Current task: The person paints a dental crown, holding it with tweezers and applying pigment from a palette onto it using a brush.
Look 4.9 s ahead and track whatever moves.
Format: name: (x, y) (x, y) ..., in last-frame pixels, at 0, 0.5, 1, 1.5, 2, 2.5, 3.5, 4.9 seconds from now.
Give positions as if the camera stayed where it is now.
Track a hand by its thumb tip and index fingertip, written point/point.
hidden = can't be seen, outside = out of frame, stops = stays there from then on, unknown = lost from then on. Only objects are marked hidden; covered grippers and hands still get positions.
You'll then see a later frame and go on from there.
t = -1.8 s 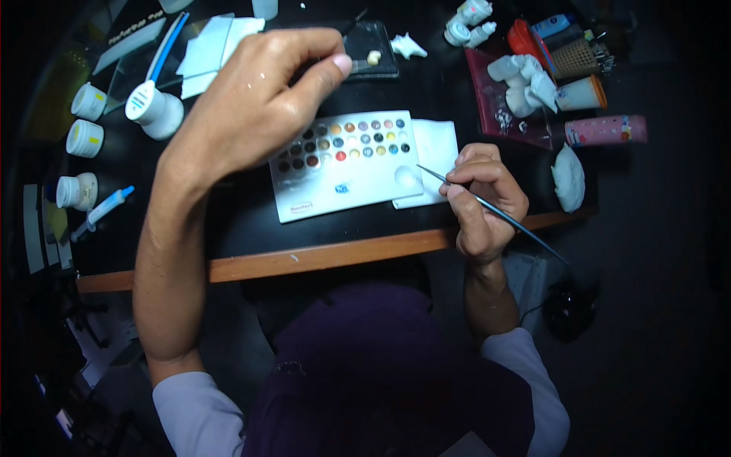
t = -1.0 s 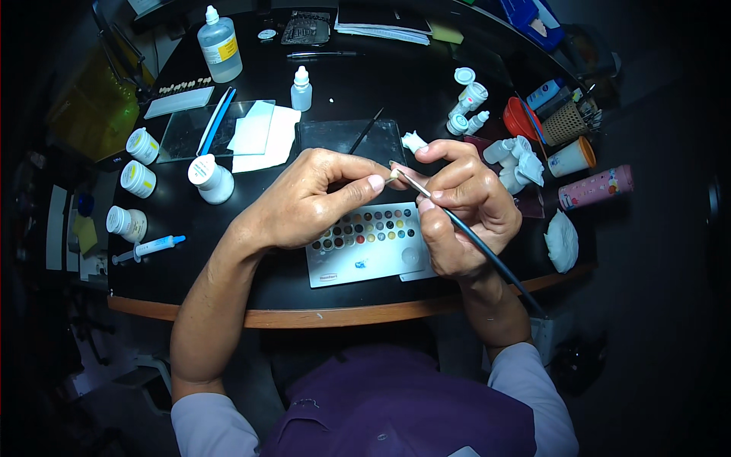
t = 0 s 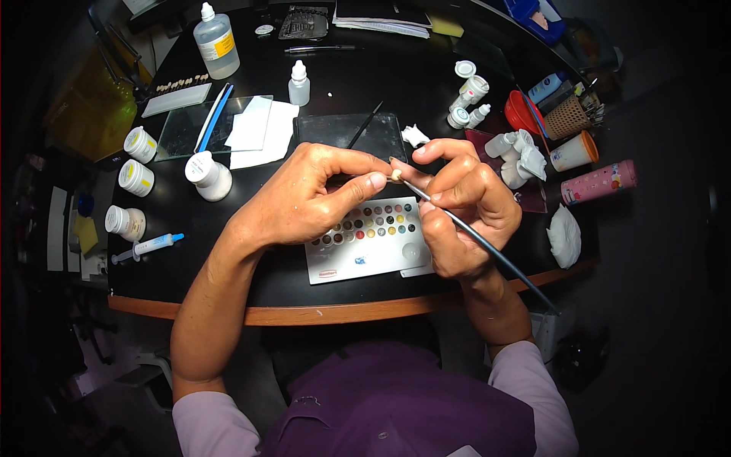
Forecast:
left hand: (381, 178)/(388, 170) (382, 178)/(389, 169) (379, 179)/(391, 177) (380, 178)/(392, 174) (379, 180)/(389, 186) stops

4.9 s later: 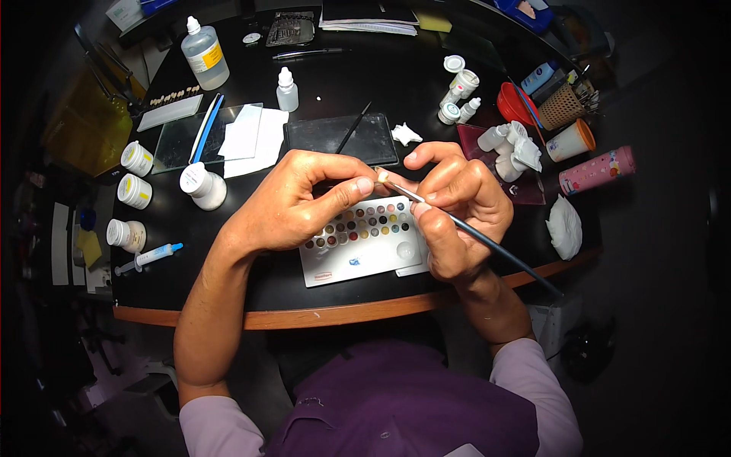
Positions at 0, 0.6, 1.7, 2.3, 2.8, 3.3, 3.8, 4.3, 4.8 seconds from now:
dark blue fine paintbrush: (480, 236) (482, 237) (488, 241) (488, 233) (483, 256) (488, 250) (497, 251) (481, 263) (483, 261)
metal tweezers: (376, 183) (377, 185) (381, 189) (375, 202) (377, 202) (377, 201) (372, 184) stops
small ivory dental crown: (383, 177) (385, 184) (396, 201) (391, 214) (394, 213) (392, 217) (390, 191) stops
left hand: (369, 183)/(377, 185) (367, 185)/(377, 177) (370, 191)/(386, 178) (367, 213)/(383, 188) (368, 218)/(385, 189) (367, 215)/(383, 189) (362, 196)/(379, 176) stops
right hand: (419, 202)/(430, 203) (425, 209)/(433, 207) (442, 218)/(448, 215) (438, 220)/(446, 220) (429, 227)/(440, 228) (432, 227)/(443, 228) (454, 235)/(462, 236) (432, 251)/(435, 254) (435, 250)/(439, 253)

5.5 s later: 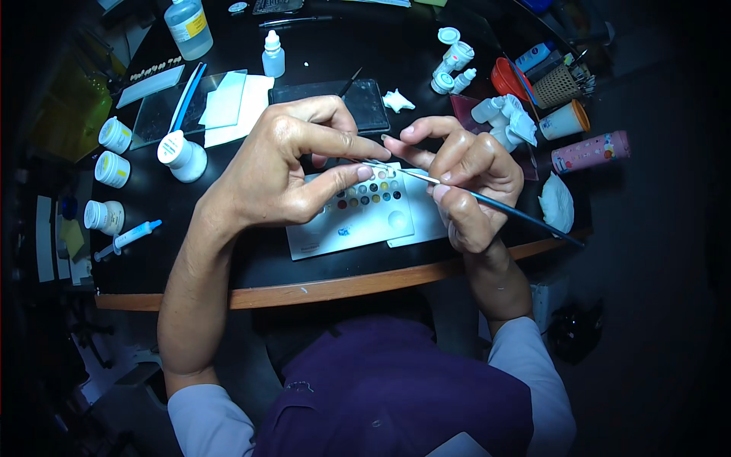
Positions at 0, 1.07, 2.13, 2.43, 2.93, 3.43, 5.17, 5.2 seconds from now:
dark blue fine paintbrush: (495, 205) (486, 207) (485, 220) (486, 224) (488, 216) (487, 207) stops
left hand: (358, 173)/(377, 150) (358, 179)/(380, 157) (359, 179)/(378, 157) (358, 179)/(377, 157) (356, 186)/(382, 161) stops
right hand: (439, 181)/(445, 181) (429, 185)/(442, 189) (427, 198)/(440, 196) (425, 203)/(437, 199) (430, 194)/(439, 194) (433, 184)/(441, 189) stops

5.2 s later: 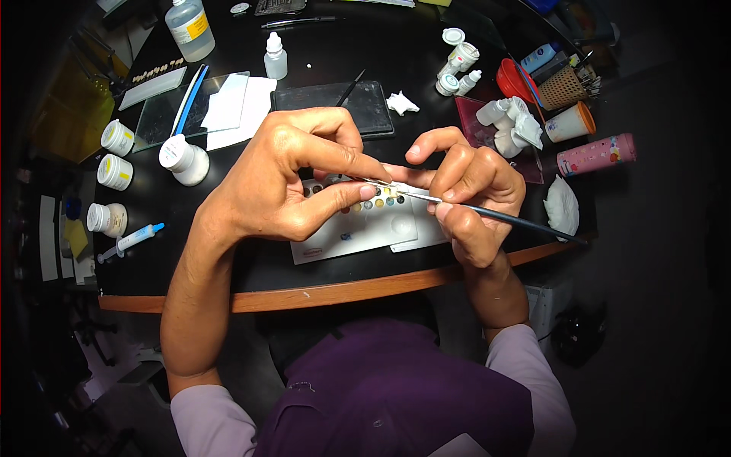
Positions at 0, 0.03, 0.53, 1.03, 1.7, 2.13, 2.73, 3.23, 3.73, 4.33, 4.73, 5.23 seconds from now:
dark blue fine paintbrush: (492, 214) (492, 214) (493, 214) (495, 214) (505, 199) (482, 207) (482, 204) (490, 218) (485, 225) stops
metal tweezers: (369, 181) (369, 181) (369, 182) (366, 178) (363, 166) (356, 160) (350, 163) (361, 185) stops
small ivory dental crown: (387, 191) (387, 191) (388, 193) (388, 193) (385, 185) (385, 182) (383, 184) (382, 203) (382, 209) stops
left hand: (362, 193)/(386, 170) (363, 193)/(387, 170) (362, 192)/(386, 171) (364, 192)/(387, 169) (357, 179)/(372, 161) (357, 177)/(371, 158) (357, 180)/(372, 161) (357, 199)/(376, 176) (356, 206)/(374, 183) (355, 205)/(373, 185) unknown
right hand: (441, 195)/(449, 201) (441, 195)/(449, 201) (439, 195)/(448, 201) (435, 196)/(448, 201) (451, 199)/(461, 197) (426, 221)/(432, 215) (431, 222)/(437, 212) (443, 203)/(452, 203) (431, 209)/(440, 212) (432, 213)/(438, 214) stops

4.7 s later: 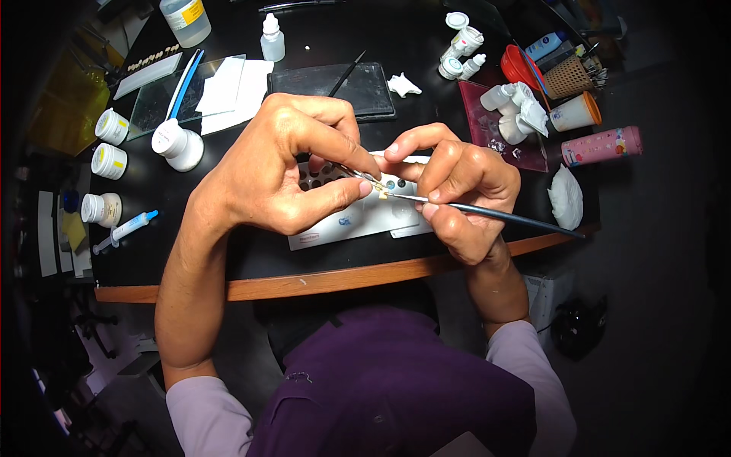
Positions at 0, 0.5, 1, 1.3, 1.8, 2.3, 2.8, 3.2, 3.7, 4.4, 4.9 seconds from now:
metal tweezers: (359, 174) (359, 173) (368, 177) (369, 176) (368, 176) (369, 171) (378, 161) (380, 166) stops
small ivory dental crown: (383, 194) (383, 194) (386, 194) (388, 193) (387, 193) (385, 191) (390, 173) stops
right hand: (433, 196)/(442, 198) (437, 199)/(444, 201) (440, 198)/(446, 200) (443, 196)/(448, 199) (440, 198)/(448, 199) (440, 196)/(449, 197) (441, 180)/(455, 182) (434, 186)/(447, 185) (432, 187)/(443, 189) (428, 193)/(441, 195) (425, 197)/(439, 196)

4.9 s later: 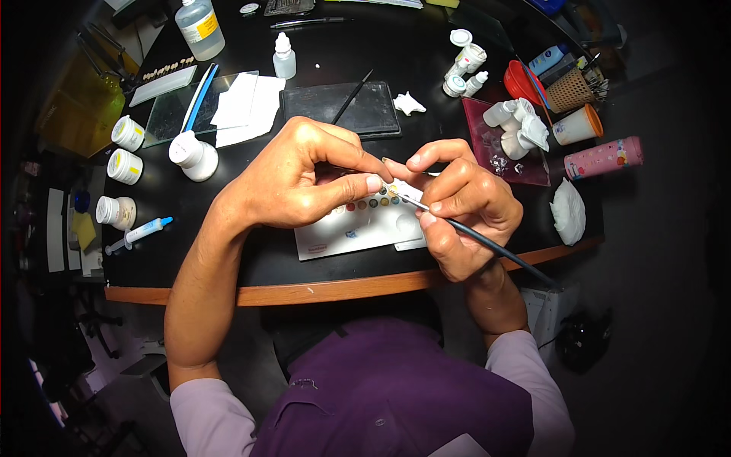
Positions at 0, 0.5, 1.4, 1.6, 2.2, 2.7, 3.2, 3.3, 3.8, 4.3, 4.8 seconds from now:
dark blue fine paintbrush: (483, 239) (485, 227) (471, 213) (474, 218) (485, 218) (484, 222) (480, 221) (482, 221) (486, 215) (482, 213) (479, 222)
metal tweezers: (384, 183) (383, 181) (380, 163) (381, 166) (385, 174) (385, 174) (384, 174) (384, 174) (382, 172) (381, 165) (383, 166)
small ivory dental crown: (393, 190) (392, 188) (389, 154) (390, 158) (393, 171) (394, 172) (393, 171) (393, 171) (391, 168) (390, 157) (392, 159)
left hand: (374, 184)/(389, 175) (374, 182)/(386, 175) (375, 162)/(381, 180) unknown
right hand: (426, 211)/(438, 210) (431, 200)/(441, 202) (420, 179)/(434, 177) (420, 182)/(435, 181) (437, 194)/(448, 187) (431, 194)/(441, 193) (430, 195)/(439, 194) (429, 195)/(438, 195) (435, 191)/(446, 190) (431, 183)/(444, 178) (425, 185)/(435, 180)

